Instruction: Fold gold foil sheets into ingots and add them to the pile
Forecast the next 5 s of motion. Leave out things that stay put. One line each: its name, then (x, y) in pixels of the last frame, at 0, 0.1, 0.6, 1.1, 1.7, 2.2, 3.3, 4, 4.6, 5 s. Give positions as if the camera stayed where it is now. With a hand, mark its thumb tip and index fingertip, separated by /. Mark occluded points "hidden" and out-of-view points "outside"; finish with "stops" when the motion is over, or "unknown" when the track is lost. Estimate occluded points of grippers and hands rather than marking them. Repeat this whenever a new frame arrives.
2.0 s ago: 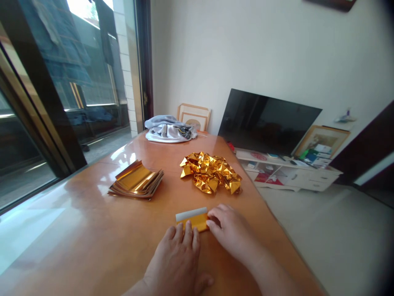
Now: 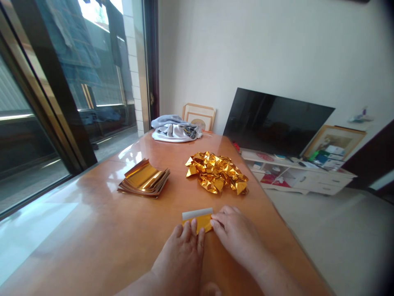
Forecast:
gold foil sheet: (198, 220) (198, 221) (198, 221) (198, 221) (200, 221) (201, 222) (194, 226) (195, 225) (200, 222) (191, 228)
left hand: (221, 291)/(205, 231) (221, 294)/(206, 231) (220, 290)/(206, 232) (219, 290)/(208, 233) (222, 290)/(210, 233) (222, 295)/(209, 233) (180, 229)/(191, 226) (184, 234)/(190, 227) (183, 233)/(190, 228) (181, 228)/(192, 227)
right hand: (215, 220)/(212, 224) (215, 221)/(211, 224) (216, 222)/(211, 224) (217, 221)/(213, 224) (215, 225)/(217, 220) (221, 219)/(218, 220) (198, 231)/(203, 226) (191, 235)/(201, 227) (214, 224)/(226, 226) (199, 235)/(198, 230)

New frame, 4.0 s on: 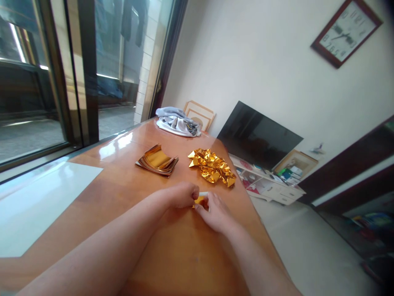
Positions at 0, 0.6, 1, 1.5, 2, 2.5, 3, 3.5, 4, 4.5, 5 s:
left hand: (191, 205)/(195, 201) (190, 205)/(194, 202) (188, 201)/(196, 202) (188, 206)/(195, 200) (187, 200)/(194, 200) (185, 198)/(189, 200) (191, 196)/(189, 198) (192, 194)/(189, 197) (192, 195)/(189, 197) (187, 194)/(189, 194) (191, 195)/(191, 193)
right hand: (197, 206)/(203, 202) (211, 202)/(219, 205) (203, 206)/(202, 203) (199, 205)/(197, 201) (198, 206)/(197, 207) (201, 200)/(200, 205) (202, 200)/(203, 204) (204, 203)/(197, 202) (206, 209)/(197, 203) (205, 213)/(199, 201) (205, 213)/(199, 201)

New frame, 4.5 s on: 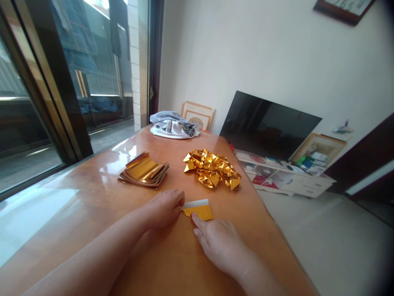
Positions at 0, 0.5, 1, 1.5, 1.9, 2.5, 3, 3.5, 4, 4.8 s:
gold foil sheet: (196, 210) (197, 210) (202, 211) (202, 211) (204, 211) (205, 211) (205, 209) (203, 213) (203, 213) (200, 212)
left hand: (177, 208)/(180, 208) (183, 207)/(182, 206) (189, 213)/(193, 215) (190, 214)/(196, 216) (198, 218)/(196, 218) (200, 221)/(197, 218) (202, 215)/(196, 218) (197, 217)/(195, 218) stops
right hand: (198, 231)/(192, 215) (198, 231)/(192, 215) (199, 235)/(193, 218) (199, 239)/(196, 225) (203, 245)/(205, 240) (218, 222)/(219, 221) (217, 218)/(208, 211) (214, 215)/(208, 217) (211, 214)/(205, 213) (205, 210)/(207, 208)

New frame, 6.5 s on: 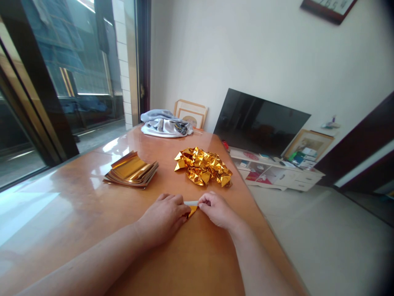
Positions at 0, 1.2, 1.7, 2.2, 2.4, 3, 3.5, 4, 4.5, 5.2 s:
right hand: (200, 204)/(200, 207) (200, 206)/(200, 206) (202, 203)/(200, 206) (200, 206)/(201, 206) (200, 206)/(201, 206) (199, 206)/(201, 206) (200, 206)/(201, 207) (195, 211)/(199, 197) (195, 213)/(200, 187) (192, 216)/(199, 189)

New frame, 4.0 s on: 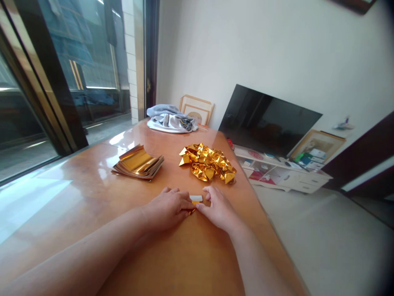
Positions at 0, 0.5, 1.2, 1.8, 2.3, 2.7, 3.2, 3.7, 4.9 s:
left hand: (188, 213)/(193, 215) (188, 213)/(194, 215) (188, 212)/(193, 214) (188, 212)/(194, 214) (187, 211)/(191, 213) (186, 212)/(189, 214) (187, 212)/(190, 215) (188, 212)/(191, 214) (189, 207)/(188, 195)
right hand: (198, 205)/(202, 191) (198, 207)/(204, 182) (195, 210)/(203, 184) (194, 212)/(202, 185) (197, 208)/(203, 186) (202, 202)/(207, 183) (205, 200)/(209, 181) (196, 208)/(205, 180) (200, 201)/(197, 187)

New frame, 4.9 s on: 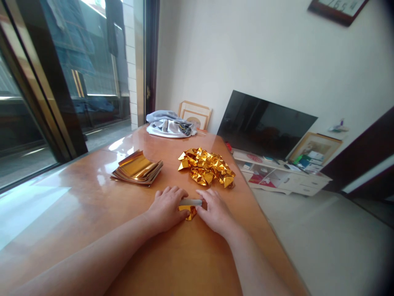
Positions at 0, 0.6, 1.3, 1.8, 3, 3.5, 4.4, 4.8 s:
gold foil sheet: (190, 208) (191, 211) (189, 211) (191, 211) (193, 208) (193, 201) (197, 203) (209, 208)
left hand: (189, 212)/(187, 200) (188, 212)/(184, 210) (185, 209)/(181, 206) (190, 209)/(186, 206) (195, 198)/(192, 205) (188, 189)/(184, 199) (195, 189)/(183, 200) (212, 193)/(198, 203)
right hand: (199, 206)/(196, 192) (201, 211)/(198, 211) (200, 208)/(198, 207) (197, 208)/(194, 210) (195, 201)/(194, 209) (203, 202)/(197, 204) (212, 192)/(211, 196) (209, 198)/(208, 200)

